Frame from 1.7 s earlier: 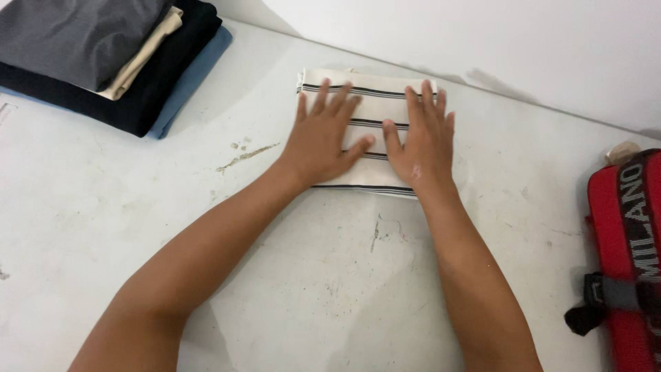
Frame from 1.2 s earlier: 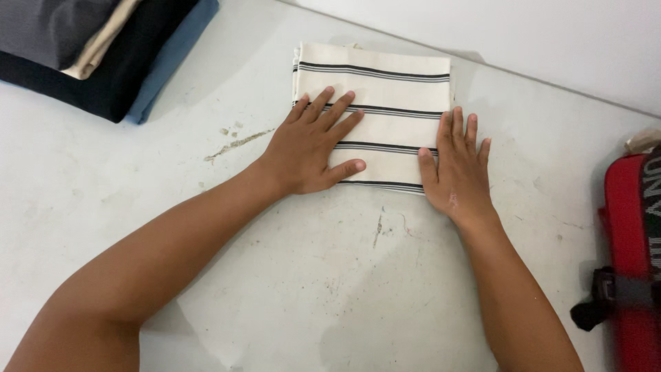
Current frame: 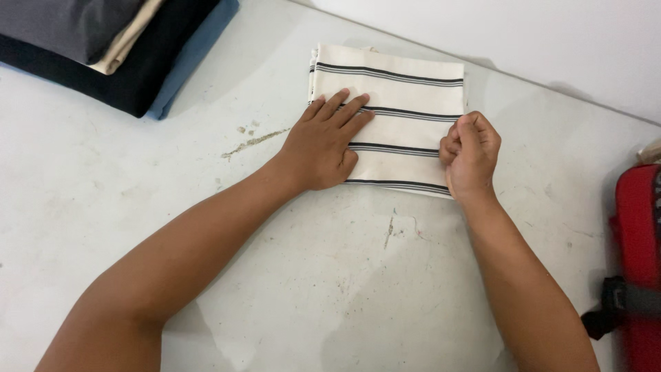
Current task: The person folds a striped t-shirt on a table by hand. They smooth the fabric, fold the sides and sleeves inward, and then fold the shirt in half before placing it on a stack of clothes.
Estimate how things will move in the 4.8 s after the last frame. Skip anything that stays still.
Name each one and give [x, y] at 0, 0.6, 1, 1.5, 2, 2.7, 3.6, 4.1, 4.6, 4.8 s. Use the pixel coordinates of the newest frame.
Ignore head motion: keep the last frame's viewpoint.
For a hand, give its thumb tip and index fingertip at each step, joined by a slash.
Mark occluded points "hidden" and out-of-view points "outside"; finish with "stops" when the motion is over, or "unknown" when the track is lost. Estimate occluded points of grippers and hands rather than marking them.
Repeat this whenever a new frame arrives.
white t-shirt with black stripes: [386, 121] [386, 121] [386, 121] [374, 124] [380, 122] [382, 118] [380, 124] [530, 129] [428, 153] [423, 157]
left hand: [346, 153]/[367, 111] [349, 155]/[367, 112] [350, 151]/[371, 111] [334, 63]/[330, 52] [341, 56]/[342, 47] [400, 111]/[387, 75] [383, 115]/[364, 68] [345, 55]/[339, 27] [323, 47]/[319, 14] [336, 50]/[333, 29]
right hand: [461, 114]/[459, 138] [379, 115]/[400, 75] [396, 105]/[427, 70] [429, 92]/[437, 63] [450, 81]/[455, 73] [393, 105]/[415, 71] [434, 118]/[453, 108] [617, 106]/[603, 93] [420, 121]/[424, 80] [430, 106]/[439, 85]

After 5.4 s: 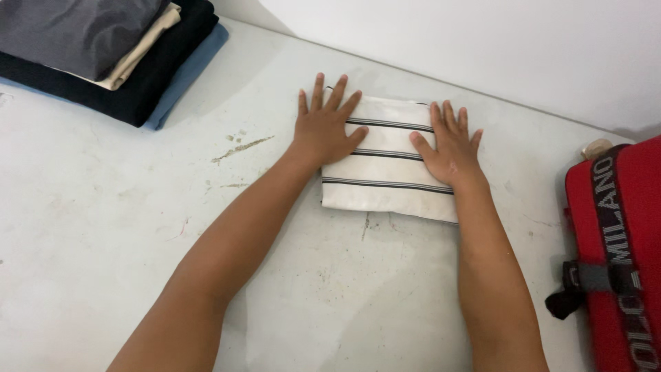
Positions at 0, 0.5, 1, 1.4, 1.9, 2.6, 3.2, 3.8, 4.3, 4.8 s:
left hand: [362, 132]/[355, 94] [407, 191]/[389, 133] [389, 169]/[383, 129] [384, 170]/[378, 161] [362, 125]/[351, 123] [364, 139]/[346, 99] [402, 207]/[387, 152] [345, 159]/[335, 119] [388, 158]/[378, 120] [355, 118]/[345, 79]
right hand: [410, 137]/[436, 105] [374, 161]/[392, 119] [425, 144]/[436, 118] [420, 159]/[405, 157] [431, 142]/[425, 129] [428, 139]/[448, 114] [387, 167]/[405, 130] [430, 152]/[461, 130] [370, 145]/[382, 110] [422, 126]/[453, 97]

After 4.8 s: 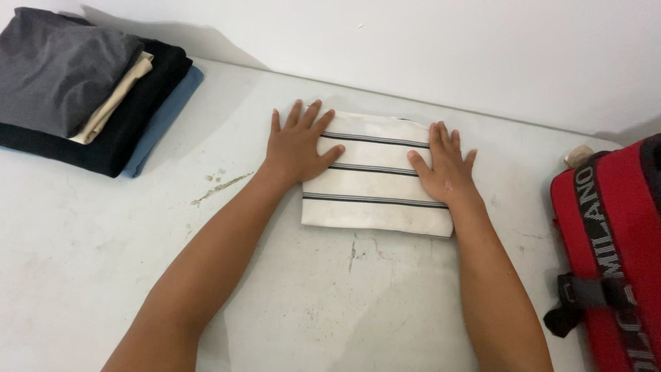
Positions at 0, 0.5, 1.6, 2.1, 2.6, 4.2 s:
white t-shirt with black stripes: [377, 173] [377, 173] [377, 173] [378, 181] [374, 191] outside
left hand: [341, 149]/[330, 111] [364, 170]/[354, 132] [375, 173]/[378, 134] [322, 157]/[284, 128] [341, 168]/[308, 123] outside
right hand: [408, 153]/[436, 124] [371, 163]/[388, 127] [375, 168]/[391, 133] [410, 163]/[441, 163] [408, 175]/[416, 159] outside

